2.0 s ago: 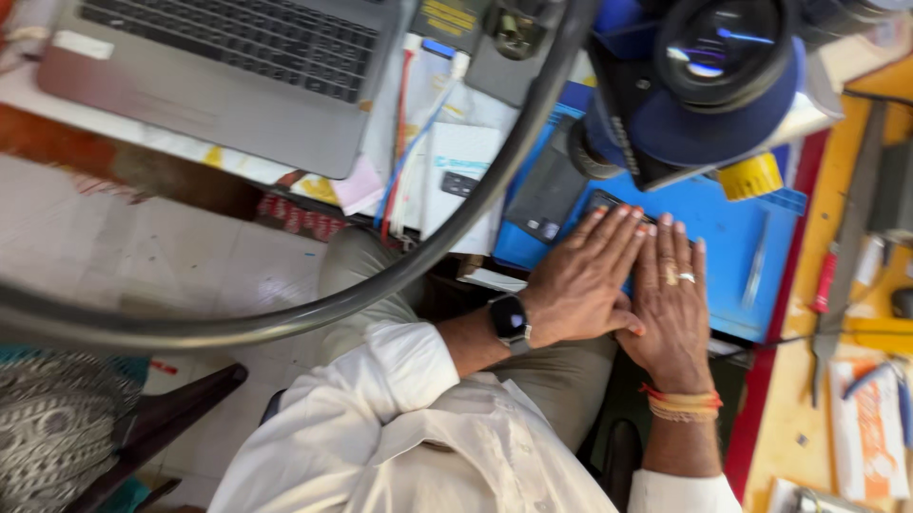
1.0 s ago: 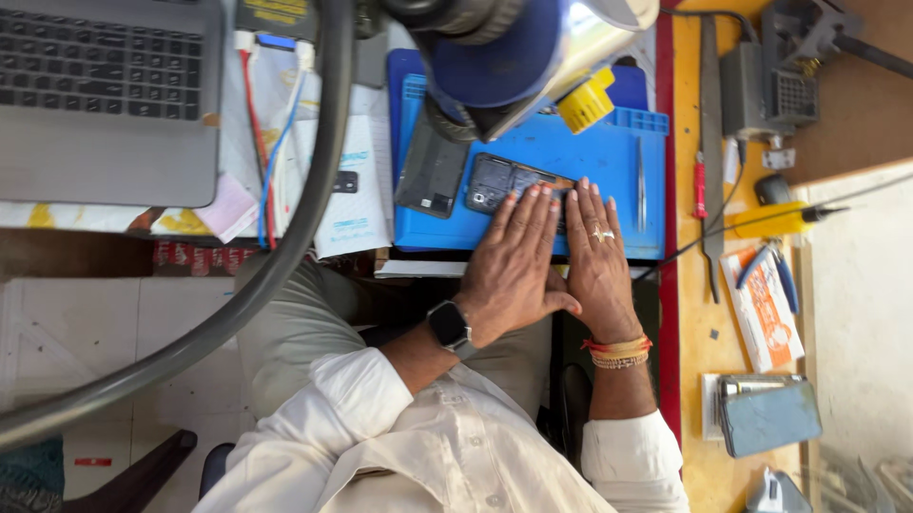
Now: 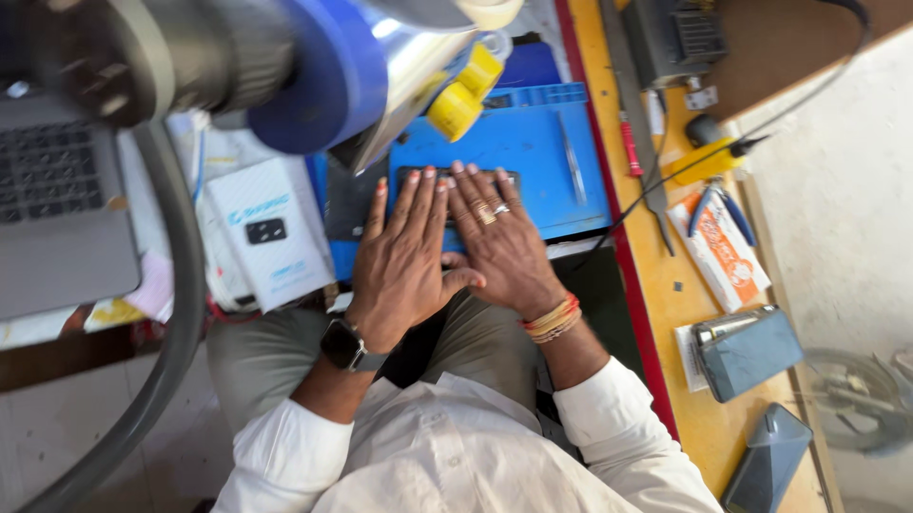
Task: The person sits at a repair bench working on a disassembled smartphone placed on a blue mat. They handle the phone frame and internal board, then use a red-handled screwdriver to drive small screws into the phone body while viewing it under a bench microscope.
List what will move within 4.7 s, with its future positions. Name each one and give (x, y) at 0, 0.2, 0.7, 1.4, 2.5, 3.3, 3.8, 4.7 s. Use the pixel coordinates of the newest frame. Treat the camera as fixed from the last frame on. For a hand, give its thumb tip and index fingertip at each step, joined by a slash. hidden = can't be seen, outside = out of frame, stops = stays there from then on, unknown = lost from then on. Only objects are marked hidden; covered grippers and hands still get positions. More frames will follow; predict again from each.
left hand: (487, 279)/(438, 180) (506, 278)/(461, 171) (529, 285)/(483, 182) (448, 363)/(428, 315) outside outside outside outside/(104, 508)
right hand: (436, 256)/(450, 177) (443, 246)/(448, 175) (511, 259)/(532, 193) (514, 272)/(527, 256) (342, 389)/(352, 389) (346, 389)/(336, 395) outside (478, 325)/(482, 286)

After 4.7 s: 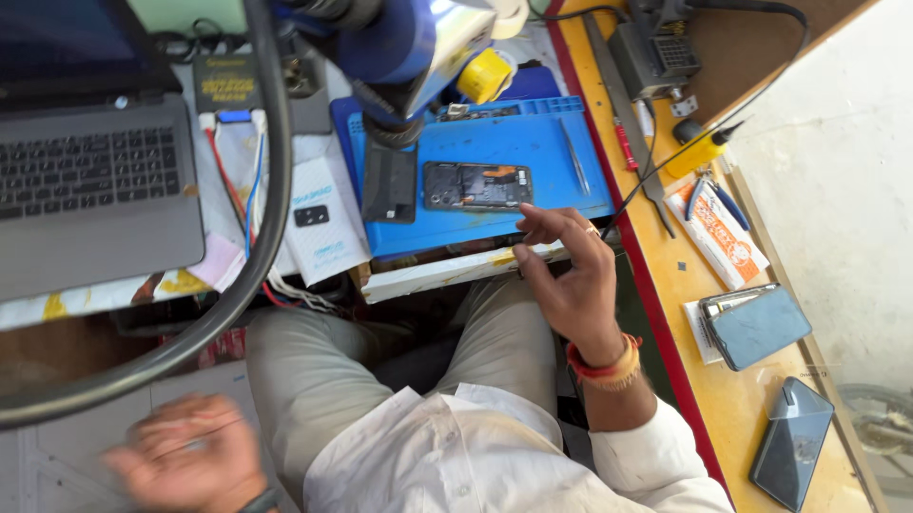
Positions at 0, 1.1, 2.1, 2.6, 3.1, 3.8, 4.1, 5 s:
red-handled screwdriver: (625, 145) (625, 145) (625, 145) (625, 145) (625, 145) (625, 145) (628, 137) (589, 157)
bunch of tiny screws: (195, 446) hidden hidden hidden (540, 146) stops
left hand: (97, 463)/(171, 454) (638, 79)/(598, 112) (622, 60)/(616, 108) (636, 123)/(623, 111) (560, 234)/(508, 152) (551, 245)/(498, 165) (547, 250)/(502, 165) (539, 250)/(500, 164)
right hand: (522, 249)/(526, 207) (597, 154)/(605, 157) (598, 149)/(605, 154) (596, 150)/(608, 155) (593, 141)/(604, 133) (627, 156)/(642, 155) (645, 153)/(656, 155) (577, 145)/(587, 126)

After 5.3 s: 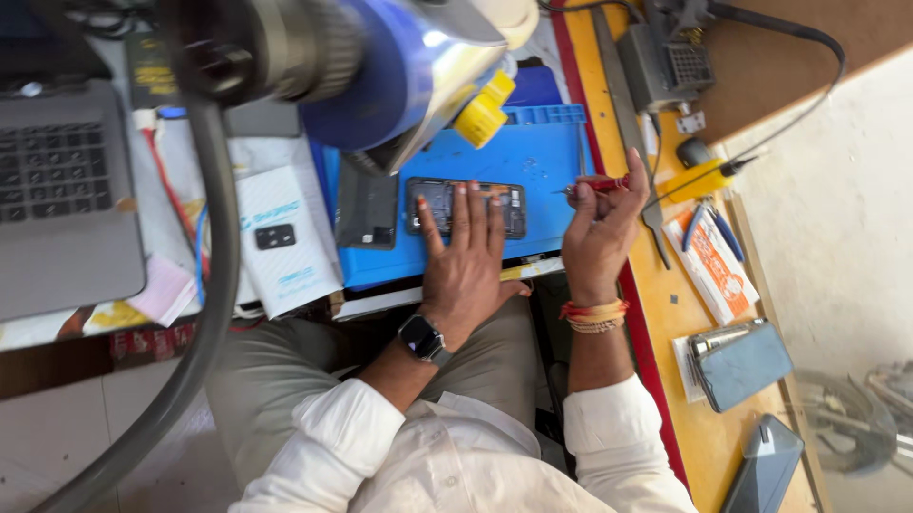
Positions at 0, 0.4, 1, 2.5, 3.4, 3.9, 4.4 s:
red-handled screwdriver: (598, 185) (593, 176) (593, 177) (499, 181) (493, 181) (487, 180) (470, 170)
left hand: (529, 293)/(492, 199) (527, 289)/(494, 196) (527, 286)/(493, 192) (508, 247)/(498, 198) (508, 252)/(504, 202) (509, 251)/(500, 203) (513, 246)/(498, 194)
right hand: (584, 186)/(633, 151) (579, 174)/(634, 147) (580, 175)/(635, 145) (479, 187)/(513, 152) (475, 187)/(503, 149) (472, 188)/(498, 149) (460, 187)/(469, 138)

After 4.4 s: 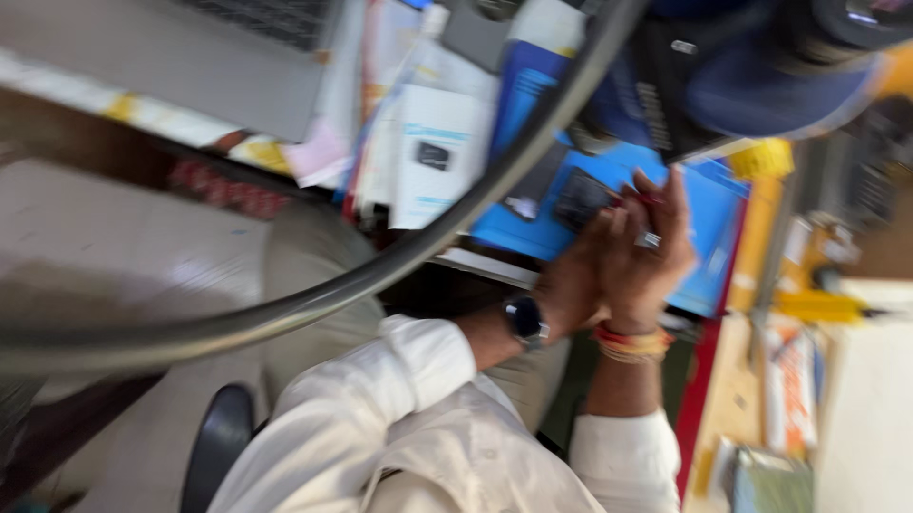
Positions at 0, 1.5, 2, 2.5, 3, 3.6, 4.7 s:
red-handled screwdriver: (641, 198) (631, 188) (628, 208) (761, 265) (756, 253) (754, 246) (747, 242)
left hand: (625, 284)/(643, 231) (616, 280)/(626, 230) (616, 251)/(628, 217) (628, 328)/(645, 232) (619, 329)/(651, 234) (625, 314)/(650, 230) (637, 302)/(664, 223)
right hand: (628, 210)/(677, 172) (635, 188)/(667, 148) (612, 211)/(658, 177) (739, 251)/(824, 257) (738, 242)/(821, 245) (737, 236)/(815, 239) (717, 225)/(796, 230)

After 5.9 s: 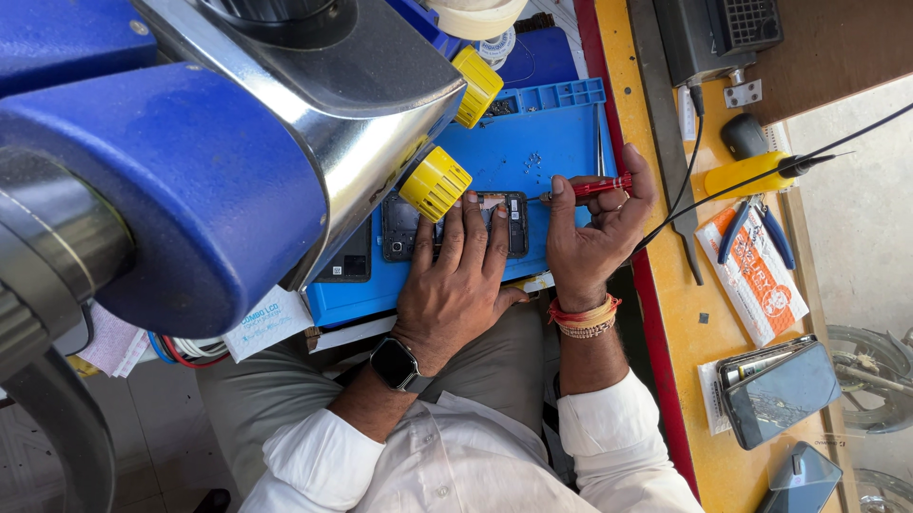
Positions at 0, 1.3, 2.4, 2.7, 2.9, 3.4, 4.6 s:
red-handled screwdriver: (591, 187) (546, 206) (543, 224) (544, 224) (547, 219) (547, 210) (600, 173)
left hand: (524, 298)/(497, 212) (523, 311)/(513, 229) (514, 322)/(493, 238) (514, 322)/(491, 237) (513, 320)/(492, 234) (517, 315)/(493, 230) (522, 314)/(499, 226)
right hand: (559, 180)/(630, 150) (553, 197)/(566, 148) (545, 211)/(566, 156) (540, 214)/(566, 161) (530, 215)/(561, 167) (534, 206)/(560, 150) (582, 172)/(647, 132)

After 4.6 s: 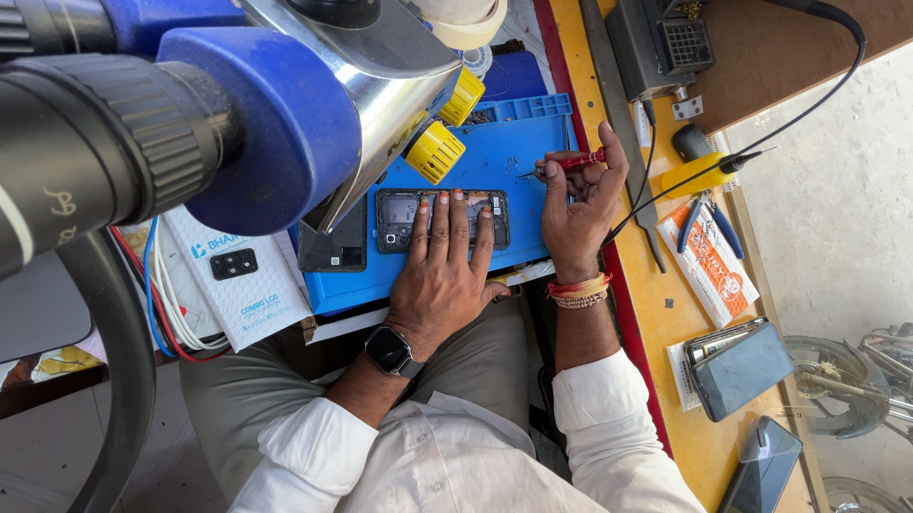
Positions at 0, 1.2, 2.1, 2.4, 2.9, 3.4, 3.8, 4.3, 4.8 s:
red-handled screwdriver: (569, 162) (559, 195) (523, 205) (516, 211) (504, 215) (514, 218) (506, 208) (515, 212) (577, 187)
left hand: (506, 293)/(483, 211) (508, 292)/(479, 212) (503, 292)/(471, 210) (496, 295)/(467, 213) (487, 281)/(464, 211) (489, 311)/(467, 216) stops
right hand: (554, 163)/(606, 126) (534, 195)/(587, 159) (515, 202)/(530, 160) (518, 201)/(524, 162) (497, 211)/(518, 162) (497, 204)/(510, 166) (504, 202)/(517, 160) (500, 206)/(517, 167) (550, 185)/(622, 141)

